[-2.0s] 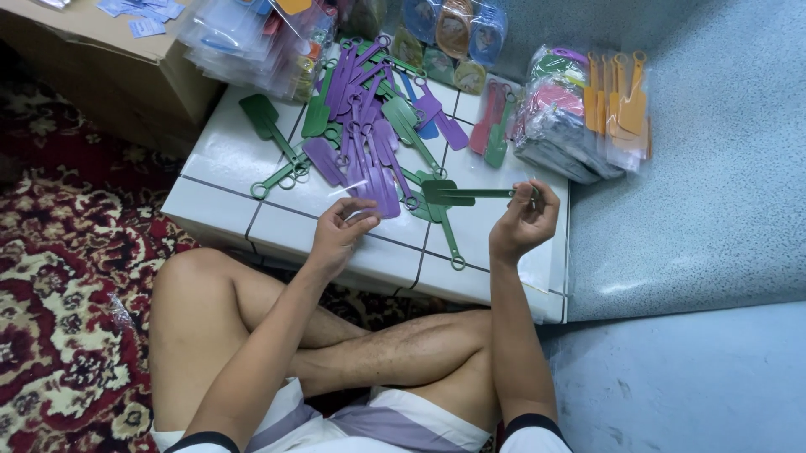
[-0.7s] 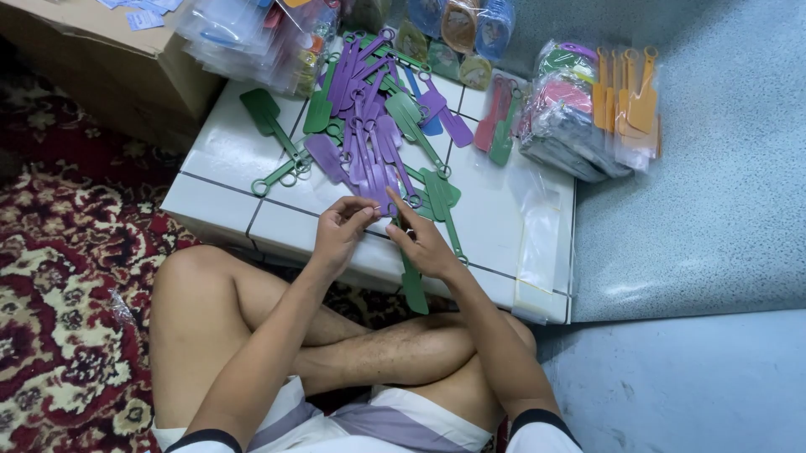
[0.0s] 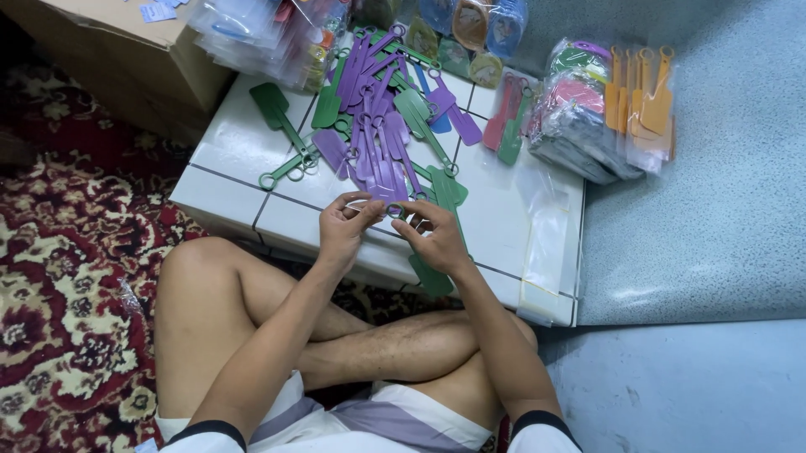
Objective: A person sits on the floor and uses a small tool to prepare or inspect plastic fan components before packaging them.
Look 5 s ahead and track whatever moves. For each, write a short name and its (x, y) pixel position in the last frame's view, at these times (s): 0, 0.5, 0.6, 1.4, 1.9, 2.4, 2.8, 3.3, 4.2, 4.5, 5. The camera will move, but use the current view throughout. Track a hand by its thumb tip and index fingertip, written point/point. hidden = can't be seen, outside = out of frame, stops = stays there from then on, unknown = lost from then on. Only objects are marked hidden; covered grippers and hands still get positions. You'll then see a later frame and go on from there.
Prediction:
green plastic spatula: (421, 255) (419, 254) (420, 254) (402, 253) (391, 258) (391, 260) (391, 252) (399, 235) (394, 214) (394, 214) (412, 185)
clear plastic sleeve: (370, 193) (370, 190) (371, 189) (356, 182) (353, 177) (352, 176) (344, 167) (347, 170) (365, 181) (373, 181) (411, 145)
left hand: (381, 203)/(370, 195) (379, 200)/(371, 195) (377, 200)/(370, 194) (382, 205)/(371, 194) (381, 207)/(372, 194) (382, 209)/(372, 196) (370, 203)/(361, 190) (374, 202)/(364, 188) (409, 224)/(400, 217) (409, 233)/(402, 223) (408, 244)/(399, 209)
right hand: (393, 221)/(392, 203) (393, 215)/(393, 194) (393, 214)/(395, 192) (361, 367)/(356, 358) outside unknown

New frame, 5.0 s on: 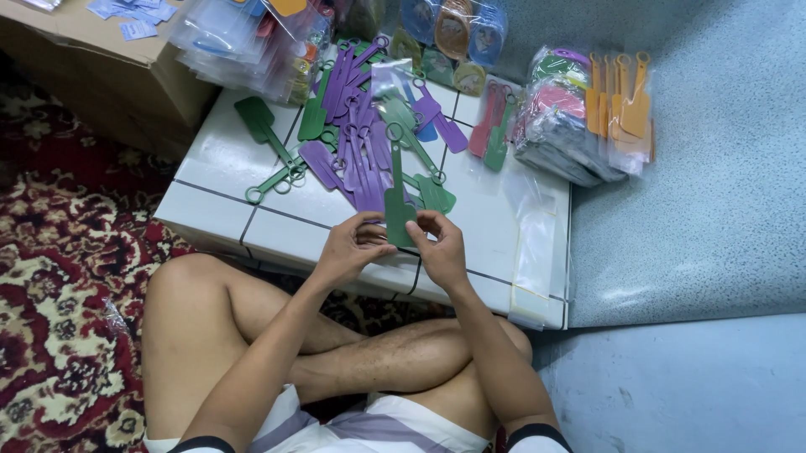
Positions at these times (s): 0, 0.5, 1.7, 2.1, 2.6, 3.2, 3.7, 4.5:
green plastic spatula: (398, 193) (410, 188) (423, 193) (417, 193) (416, 193) (399, 181) stops
clear plastic sleeve: (395, 154) (419, 156) (451, 166) (443, 168) (449, 169) (420, 158) stops
left hand: (395, 252)/(386, 217) (392, 240)/(389, 220) (383, 231)/(384, 213) (385, 236)/(383, 211) (377, 225)/(372, 211) (370, 220)/(359, 204) (366, 225)/(360, 200) (373, 223)/(368, 199)
right hand: (412, 222)/(413, 215) (408, 224)/(413, 214) (405, 223)/(407, 212) (402, 223)/(405, 220) (401, 224)/(407, 213) (386, 233)/(392, 202) (381, 237)/(387, 204) (388, 231)/(391, 203)

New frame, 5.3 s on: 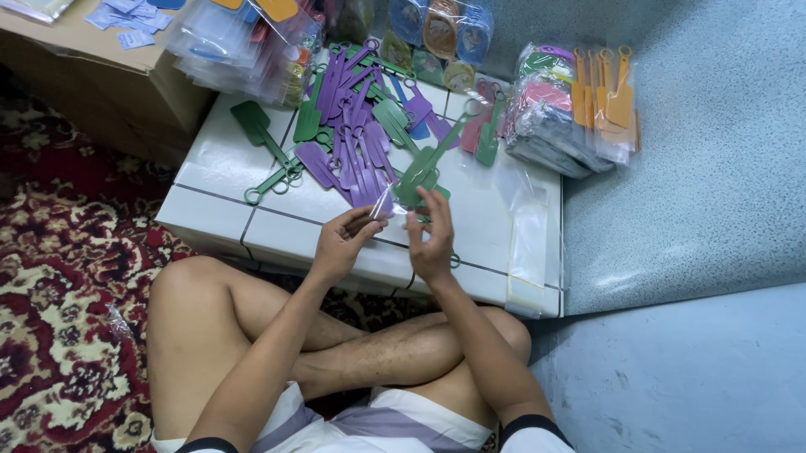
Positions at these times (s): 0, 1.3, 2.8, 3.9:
green plastic spatula: (428, 164) (487, 132) (495, 120) (496, 125)
clear plastic sleeve: (440, 150) (488, 123) (496, 111) (496, 116)
right hand: (411, 214)/(419, 189) (468, 172)/(480, 154) (456, 162)/(471, 141) (521, 207)/(534, 191)

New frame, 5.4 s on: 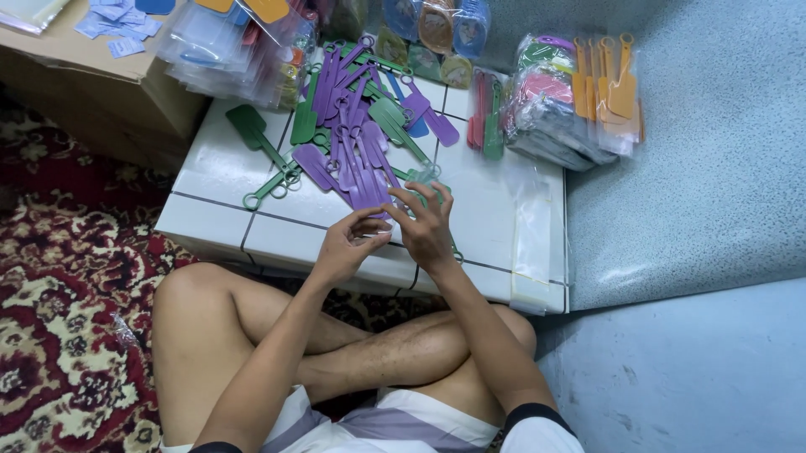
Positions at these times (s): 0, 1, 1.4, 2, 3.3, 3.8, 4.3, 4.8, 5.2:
green plastic spatula: hidden (436, 200) (435, 182) (407, 203) (402, 195) (402, 193) (397, 197) stops
clear plastic sleeve: (405, 191) (344, 189) (334, 166) (348, 160) (345, 154) (343, 148) (346, 158) stops
left hand: (391, 238)/(382, 206) (370, 217)/(364, 211) (382, 185)/(375, 180) (376, 173)/(364, 171) (366, 165)/(364, 153) (364, 158)/(360, 151) (374, 166)/(366, 156) (370, 165)/(362, 159) (388, 182)/(377, 174)
right hand: (400, 204)/(384, 206) (432, 206)/(442, 179) (448, 192)/(442, 177) (425, 211)/(409, 210) (407, 211)/(415, 197) (407, 208)/(414, 196) (403, 208)/(411, 195) (401, 210)/(410, 198) (399, 214)/(409, 199)

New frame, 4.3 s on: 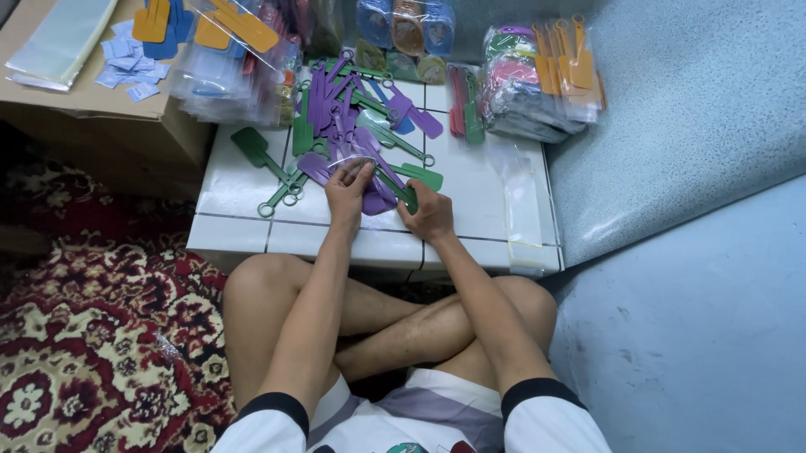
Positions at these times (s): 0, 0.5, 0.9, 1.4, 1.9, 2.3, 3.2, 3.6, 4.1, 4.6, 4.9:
green plastic spatula: (395, 187) (397, 189) (397, 191) (397, 188) (389, 175) (394, 169) (408, 154) (418, 152) (422, 160) (414, 154) (407, 152)
clear plastic sleeve: (345, 160) (345, 158) (345, 161) (343, 159) (365, 153) (375, 134) (411, 125) (434, 129) (439, 134) (422, 130) (414, 127)
left hand: (371, 163)/(362, 156) (368, 163)/(359, 158) (386, 175)/(374, 170) (385, 173)/(373, 174) (401, 185)/(389, 183) (409, 200)/(396, 177) (402, 202)/(389, 162) (395, 191)/(395, 168) stops
right hand: (402, 197)/(408, 184) (401, 199)/(407, 187) (399, 202)/(406, 188) (422, 193)/(418, 180) (414, 191)/(416, 171) (416, 188)/(417, 172) (413, 186)/(414, 189) stops

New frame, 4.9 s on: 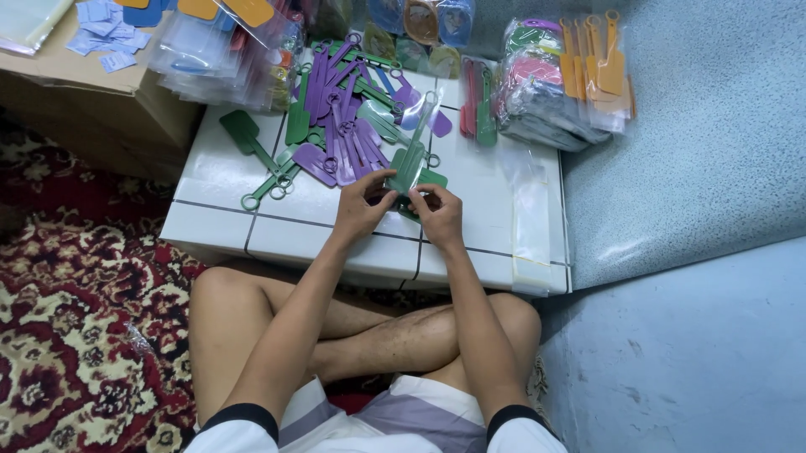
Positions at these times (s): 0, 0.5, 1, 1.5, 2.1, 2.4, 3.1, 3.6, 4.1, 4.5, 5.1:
green plastic spatula: (412, 150) (408, 147) (408, 156) (406, 155) (388, 126) (383, 127) (413, 143) (429, 157) (474, 137) (485, 121) (485, 102)
clear plastic sleeve: (422, 123) (417, 119) (413, 130) (411, 129) (398, 95) (387, 94) (424, 114) (442, 135) (477, 118) (484, 107) (484, 93)
left hand: (397, 193)/(396, 170) (393, 197)/(391, 174) (396, 198)/(394, 173) (399, 193)/(393, 170) (377, 179)/(361, 150) (381, 177)/(374, 162) (395, 192)/(390, 179) (403, 193)/(399, 176) (380, 178)/(384, 169) stops
right hand: (410, 190)/(410, 192) (408, 191)/(408, 191) (402, 196)/(409, 189) (404, 195)/(407, 187) (401, 196)/(402, 191) (404, 193)/(402, 189) (403, 203)/(416, 183) (425, 195)/(431, 163) (459, 178)/(476, 157) (480, 155)/(489, 144) (462, 147)/(482, 115)

